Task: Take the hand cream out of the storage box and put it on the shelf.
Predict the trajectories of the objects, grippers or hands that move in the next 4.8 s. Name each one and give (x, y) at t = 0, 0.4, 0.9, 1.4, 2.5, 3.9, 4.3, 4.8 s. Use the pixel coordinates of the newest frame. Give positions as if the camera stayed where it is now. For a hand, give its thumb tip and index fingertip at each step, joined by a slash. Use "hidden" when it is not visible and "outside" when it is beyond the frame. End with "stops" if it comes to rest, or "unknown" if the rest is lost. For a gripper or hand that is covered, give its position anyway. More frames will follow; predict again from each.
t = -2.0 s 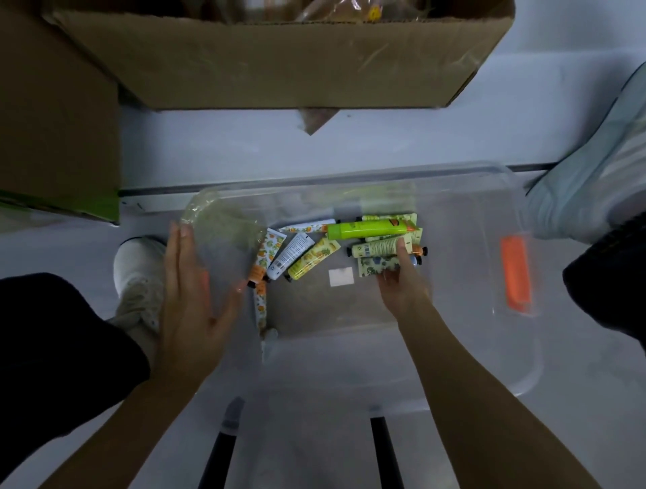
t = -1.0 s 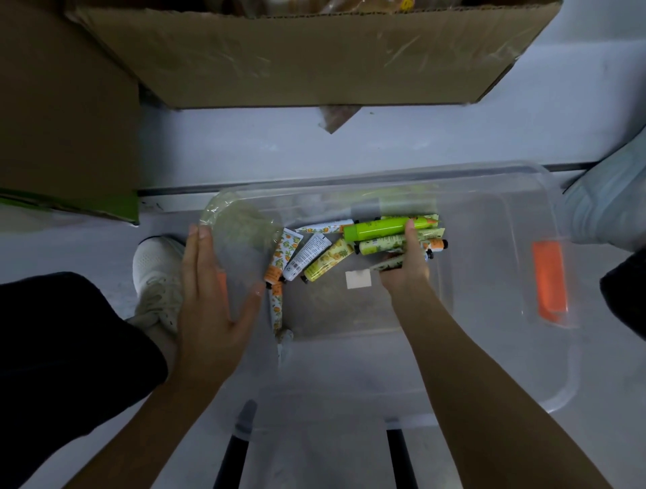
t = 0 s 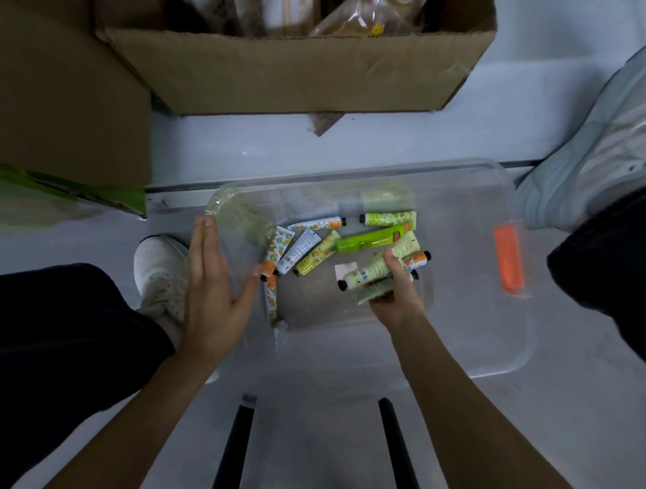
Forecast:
blue-flower hand cream tube: (378, 290) (324, 319) (282, 343) (330, 384) hidden hidden hidden hidden
orange-print hand cream tube: (410, 262) (348, 253) (288, 208) (359, 168) hidden hidden hidden hidden
pale green hand cream tube: (402, 248) (330, 240) (236, 182) (253, 115) hidden hidden hidden hidden
pale green hand cream tube: (368, 272) (304, 307) (230, 332) (252, 361) hidden hidden hidden hidden
left hand: (256, 261)/(206, 219) (286, 253)/(274, 222) (232, 289)/(319, 256) unknown
right hand: (381, 249)/(378, 253) (307, 269)/(297, 256) (200, 269)/(207, 242) (216, 224)/(225, 209) unknown

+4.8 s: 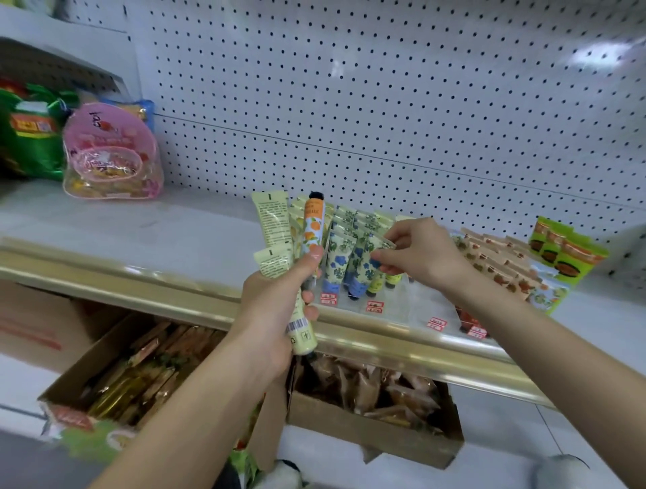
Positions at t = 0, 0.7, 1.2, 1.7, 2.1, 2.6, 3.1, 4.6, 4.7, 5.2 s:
orange-print hand cream tube: (313, 232) (310, 237) (346, 247) (451, 254) (478, 272) (454, 242) (444, 257) (442, 274) stops
pale green hand cream tube: (275, 224) (274, 229) (302, 236) (396, 248) (381, 246) (385, 253) (392, 255) (439, 278) (441, 283) (455, 291)
pale green hand cream tube: (289, 300) (291, 304) (316, 316) (394, 331) (374, 323) (376, 327) (383, 331) (410, 340) (409, 340) (409, 346)
left hand: (324, 249)/(319, 257) (320, 251)/(318, 265) (355, 277)/(341, 269) (433, 286)/(409, 281) (406, 264)/(406, 275) (408, 269)/(399, 271) (414, 272)/(405, 275) (439, 277)/(442, 287) (442, 287)/(441, 289) (454, 299)/(446, 296)
right hand: (374, 253)/(384, 244) (360, 257)/(377, 258) (398, 251)/(394, 244) (456, 232)/(442, 252) (496, 281)/(488, 270) (461, 220)/(480, 223) (446, 241)/(465, 229) (466, 219)/(440, 244) (456, 232)/(438, 256) (466, 273)/(469, 269)

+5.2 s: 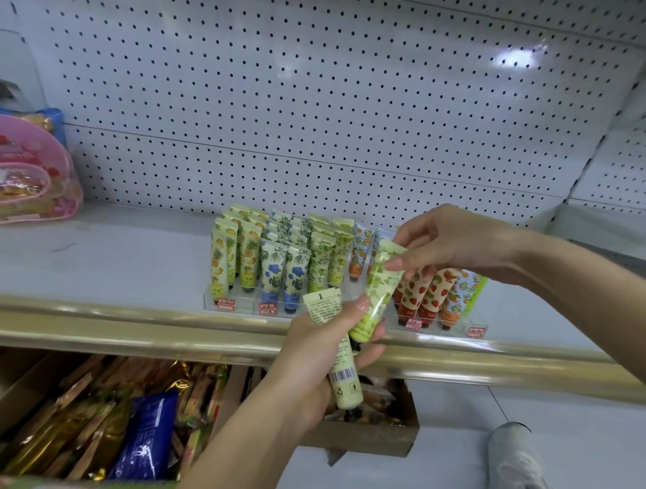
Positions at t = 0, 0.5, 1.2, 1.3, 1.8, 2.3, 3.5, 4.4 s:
pale green hand cream tube: (378, 290) (344, 251) (338, 268) (338, 268) (337, 266) hidden (337, 278) (337, 278)
pale green hand cream tube: (337, 350) (268, 357) (284, 345) (280, 345) (291, 315) (307, 309) (317, 277) (322, 286)
left hand: (374, 299)/(372, 295) (307, 307)/(302, 326) (309, 296)/(316, 319) (308, 287)/(309, 315) (312, 319)/(313, 304) (330, 319)/(314, 298) (290, 345)/(255, 284) (332, 420)/(309, 338)
right hand: (385, 272)/(389, 268) (349, 234)/(366, 234) (340, 252)/(350, 239) (340, 253)/(350, 238) (347, 249)/(355, 238) (307, 283)/(322, 289) (327, 264)/(336, 258) (366, 405)/(346, 314)

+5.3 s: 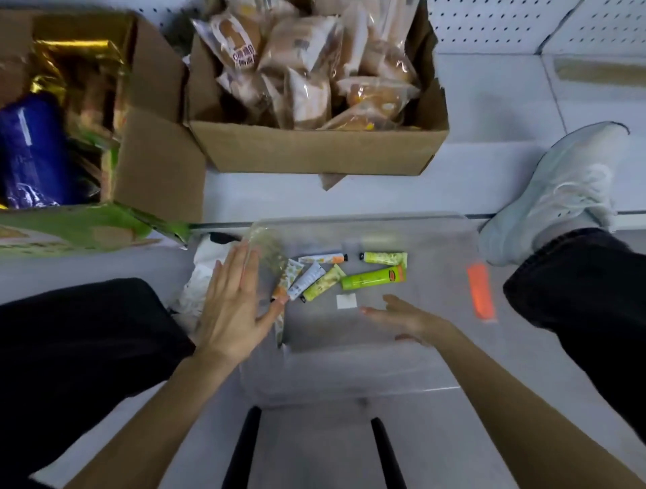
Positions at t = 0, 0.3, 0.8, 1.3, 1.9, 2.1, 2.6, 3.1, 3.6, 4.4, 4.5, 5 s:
large lime green tube: (372, 278) (372, 278) (371, 277) (339, 292) (241, 293) (217, 303) (199, 316) (197, 318) (213, 297) (245, 282) (265, 281) (310, 294)
orange-print hand cream tube: hidden hidden (286, 354) (286, 354) (286, 354) (286, 354) (286, 354) (284, 355) (309, 304) (274, 284) (293, 287) (327, 298)
left hand: (287, 289)/(253, 250) (289, 287)/(257, 246) (288, 285)/(258, 245) (285, 281)/(272, 255) (241, 263)/(260, 270) (212, 272)/(240, 282) (196, 282)/(223, 301) (195, 285)/(223, 303) (206, 263)/(242, 274) (274, 267)/(279, 263) (293, 271)/(296, 264) (330, 281)/(328, 275)
right hand: (357, 305)/(383, 292) (349, 287)/(363, 299) (357, 273)/(354, 286) (332, 299)/(329, 304) (259, 311)/(260, 315) (302, 313)/(294, 323) (279, 319)/(270, 345) (282, 360)/(284, 357) (314, 331)/(312, 313) (331, 286)/(330, 278) (344, 289)/(342, 286) (383, 259)/(383, 264)

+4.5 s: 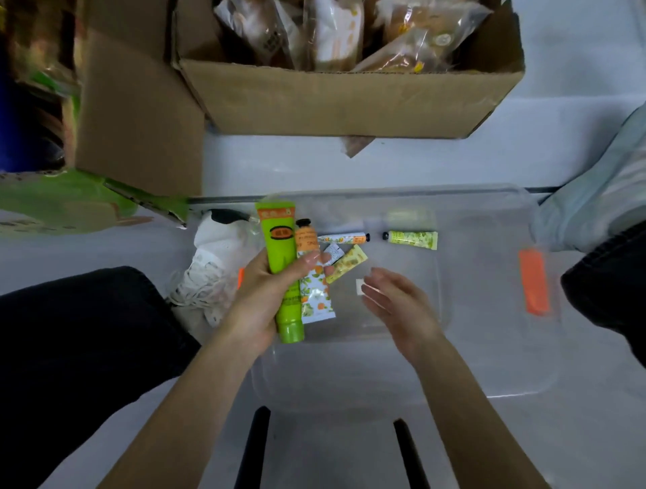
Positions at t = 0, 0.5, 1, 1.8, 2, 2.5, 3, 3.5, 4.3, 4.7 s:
large lime green tube: (283, 270) (331, 283) (316, 277) (288, 315) (275, 335) (216, 338) (184, 328) (186, 324) (221, 301) (177, 226)
orange-print hand cream tube: (313, 274) (349, 283) (332, 276) (327, 327) (321, 340) (271, 332) (233, 330) (235, 327) (288, 309) (327, 253)
pale green hand cream tube: (411, 238) (411, 238) (415, 240) (310, 294) (292, 302) (229, 308) (200, 299) (204, 295) (248, 265) (213, 110)
orange-print hand cream tube: (291, 311) (291, 311) (291, 311) (291, 311) (291, 311) (291, 311) (291, 311) (292, 310) (358, 285) (536, 50)
left hand: (317, 258)/(319, 248) (355, 265)/(352, 259) (333, 249)/(337, 246) (281, 271)/(322, 269) (276, 293)/(315, 279) (242, 322)/(263, 300) (210, 309)/(229, 288) (212, 302)/(231, 286) (272, 275)/(284, 255) (269, 113)/(320, 116)
right hand: (373, 277)/(370, 273) (412, 239)/(412, 245) (417, 235)/(414, 243) (309, 281)/(318, 275) (288, 289)/(295, 269) (349, 279)/(343, 268) (296, 303)/(293, 301) (290, 305)/(287, 307) (353, 279)/(340, 265) (573, 111)/(555, 36)

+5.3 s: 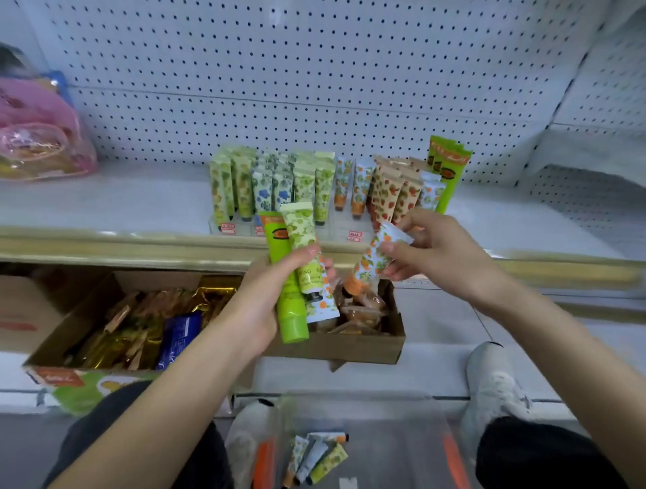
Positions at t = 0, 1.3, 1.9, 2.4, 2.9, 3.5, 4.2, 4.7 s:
large lime green tube: (285, 277) (278, 203) (284, 209) (281, 203) (282, 202) (289, 209) (310, 214) (281, 230)
orange-print hand cream tube: (322, 300) (309, 222) (318, 230) (315, 220) (315, 220) (322, 228) (333, 247) (304, 228)
pale green hand cream tube: (304, 249) (293, 180) (299, 185) (294, 178) (296, 177) (302, 183) (331, 196) (332, 179)
orange-print hand cream tube: (376, 258) (352, 178) (343, 177) (343, 182) (342, 183) (342, 185) (333, 173) (323, 161)
left hand: (321, 251)/(325, 250) (310, 179)/(310, 181) (306, 180)/(310, 186) (308, 175)/(309, 177) (311, 176)/(313, 177) (313, 178)/(316, 187) (347, 201)/(345, 199) (312, 200)/(315, 211)
right hand: (380, 246)/(392, 245) (358, 150)/(366, 154) (349, 149)/(357, 156) (354, 159)/(355, 163) (350, 155)/(354, 162) (347, 159)/(351, 161) (324, 163)/(328, 165) (346, 153)/(353, 152)

